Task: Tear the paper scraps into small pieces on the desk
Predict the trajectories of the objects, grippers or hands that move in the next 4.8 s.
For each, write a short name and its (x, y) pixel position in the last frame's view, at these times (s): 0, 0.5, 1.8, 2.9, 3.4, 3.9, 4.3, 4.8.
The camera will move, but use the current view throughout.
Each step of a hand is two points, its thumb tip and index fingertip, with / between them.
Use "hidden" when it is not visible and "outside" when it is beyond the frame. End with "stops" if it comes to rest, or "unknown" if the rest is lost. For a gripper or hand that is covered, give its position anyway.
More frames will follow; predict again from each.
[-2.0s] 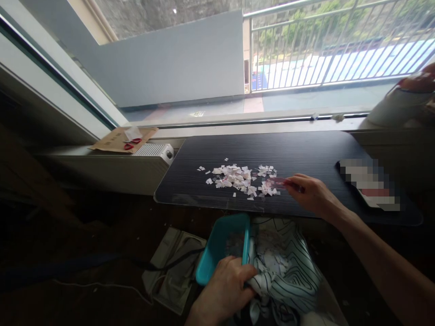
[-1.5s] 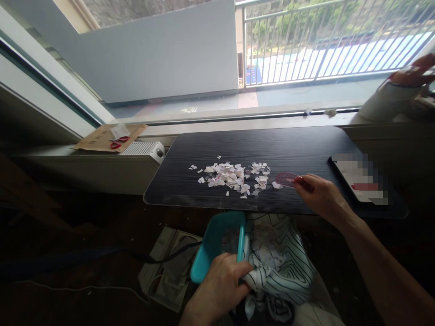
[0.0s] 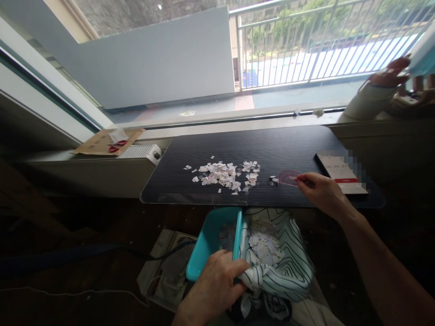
pink transparent protractor: (289, 178) (290, 185) (289, 194) (294, 215) (294, 233) (302, 229) (297, 228) (294, 227)
teal plastic bin: (216, 240) (221, 239) (229, 239) (229, 242) (236, 253) (242, 253) (242, 253) (243, 249)
bin lined with striped bag: (276, 253) (282, 253) (290, 251) (291, 255) (300, 277) (300, 268) (299, 264) (300, 263)
left hand: (242, 279)/(247, 275) (248, 280)/(252, 277) (263, 276)/(263, 276) (264, 281)/(262, 279) (272, 305)/(267, 299) (280, 309)/(281, 282) (279, 306)/(282, 282) (279, 302)/(274, 294)
right hand: (298, 181)/(296, 181) (300, 188)/(297, 186) (299, 195)/(296, 196) (305, 215)/(302, 216) (304, 236)/(301, 240) (310, 234)/(308, 234) (303, 230)/(298, 228) (303, 229)/(298, 227)

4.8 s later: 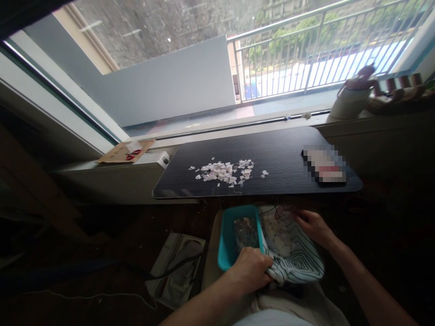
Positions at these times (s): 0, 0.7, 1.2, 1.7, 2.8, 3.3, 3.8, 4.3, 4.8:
pink transparent protractor: (285, 214) (277, 167) (266, 164) (282, 179) (267, 167) (270, 171) (263, 181) (261, 178) (264, 180)
teal plastic bin: (240, 235) (235, 229) (232, 226) (232, 225) (236, 225) (245, 223) (251, 222) stops
bin lined with striped bag: (290, 244) (291, 241) (286, 234) (286, 233) (292, 236) (300, 238) (309, 239) stops
left hand: (272, 278)/(267, 272) (266, 274)/(258, 270) (260, 266)/(254, 263) (262, 264)/(254, 260) (267, 268)/(259, 263) (273, 268)/(266, 261) (279, 266)/(273, 259) stops
right hand: (292, 214)/(290, 214) (284, 170)/(283, 171) (270, 165)/(271, 168) (288, 179)/(290, 183) (271, 168)/(274, 172) (275, 171)/(278, 177) (269, 178)/(271, 183) (267, 179)/(267, 183) (270, 180)/(272, 186)

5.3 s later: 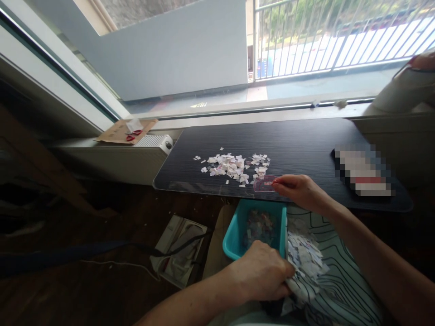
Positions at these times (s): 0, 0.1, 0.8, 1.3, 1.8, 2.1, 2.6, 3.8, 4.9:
pink transparent protractor: (264, 185) (260, 179) (261, 176) (259, 174) (269, 182) (266, 186) (266, 182) (266, 191) (274, 184)
teal plastic bin: (256, 231) (250, 231) (244, 230) (245, 230) (246, 230) stops
bin lined with striped bag: (325, 264) (318, 262) (309, 257) (311, 257) (313, 258) (313, 258) (315, 257) stops
left hand: (288, 289)/(279, 280) (281, 286)/(274, 278) (275, 285)/(267, 277) (276, 284)/(267, 276) (277, 284)/(269, 276) (278, 284)/(270, 277) stops
right hand: (274, 185)/(272, 186) (271, 182)/(268, 180) (269, 179)/(267, 179) (269, 177)/(267, 179) (278, 181)/(276, 184) (275, 184)/(273, 187) (275, 183)/(273, 184) (274, 189)/(273, 192) (282, 186)/(279, 188)

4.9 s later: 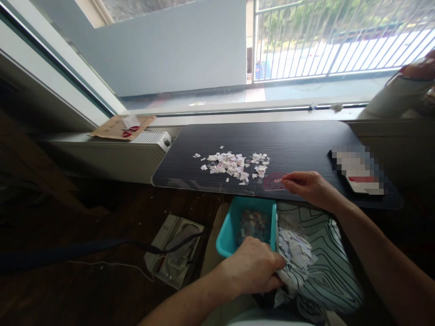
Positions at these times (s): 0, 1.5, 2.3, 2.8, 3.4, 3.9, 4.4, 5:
pink transparent protractor: (274, 182) (277, 165) (287, 167) (291, 174) (297, 185) (281, 165) (301, 178) (298, 184)
teal plastic bin: (248, 228) (232, 226) stops
bin lined with striped bag: (315, 255) (294, 245) (298, 247) (299, 246) (292, 237) stops
left hand: (280, 280)/(272, 274) (262, 277)/(254, 272) (268, 277)/(257, 271) (267, 273)/(259, 268) (265, 260)/(258, 260) stops
right hand: (282, 184)/(279, 186) (285, 167)/(283, 167) (296, 169)/(294, 170) (299, 174)/(296, 175) (307, 185)/(304, 189) (292, 167)/(288, 168) (312, 181)/(309, 183) (307, 186)/(304, 189)

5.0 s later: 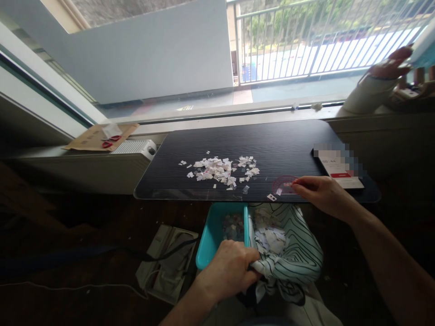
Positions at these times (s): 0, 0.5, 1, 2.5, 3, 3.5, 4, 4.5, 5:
pink transparent protractor: (283, 186) (287, 189) (293, 186) (294, 195) (270, 191) (259, 188) (264, 185) (283, 180) (275, 180)
teal plastic bin: (224, 233) (224, 232) (224, 232) (230, 233) (252, 233) (252, 233) (250, 233) (249, 232) (247, 231)
bin lined with striped bag: (283, 243) (284, 242) (284, 242) (293, 245) (316, 261) (317, 258) (314, 258) (317, 260) (312, 258)
left hand: (257, 270)/(250, 270) (258, 270)/(251, 271) (258, 270)/(250, 271) (265, 271)/(257, 272) (284, 289)/(274, 279) (286, 289)/(276, 278) (282, 287)/(273, 277) (283, 288)/(272, 277) (278, 286)/(269, 276)
right hand: (292, 188)/(290, 190) (298, 191)/(296, 193) (302, 187)/(301, 188) (304, 197)/(302, 198) (280, 193)/(277, 191) (267, 187)/(264, 187) (275, 185)/(271, 181) (329, 168)/(327, 163) (276, 185)/(276, 173)

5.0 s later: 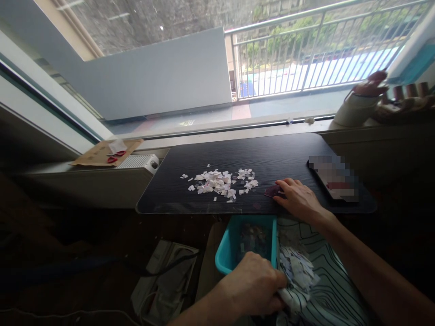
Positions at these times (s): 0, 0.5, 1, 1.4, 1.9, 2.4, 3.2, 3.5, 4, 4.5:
pink transparent protractor: (274, 192) (272, 194) (266, 196) (259, 202) (257, 202) (256, 210) (259, 189) (255, 202) (252, 205) (256, 186)
teal plastic bin: (248, 244) (247, 245) (244, 242) (241, 237) (238, 235) (238, 234) (225, 238) (228, 238) (232, 240) (225, 244)
bin lined with striped bag: (315, 273) (309, 267) (306, 260) (302, 254) (297, 252) (297, 253) (281, 249) (286, 253) (290, 260) (285, 258)
left hand: (281, 304)/(272, 293) (282, 302)/(272, 290) (279, 287)/(270, 281) (272, 276)/(267, 272) (268, 272)/(262, 268) (270, 270)/(263, 267) (255, 271)/(251, 267) (260, 273)/(255, 268) (267, 278)/(260, 270) (259, 285)/(253, 278)
right hand: (275, 197)/(275, 185) (281, 194)/(272, 181) (275, 196)/(266, 192) (271, 202)/(261, 198) (269, 201)/(258, 196) (267, 210)/(255, 206) (265, 191)/(258, 187) (262, 200)/(255, 197) (258, 211)/(249, 207) (262, 188)/(257, 184)

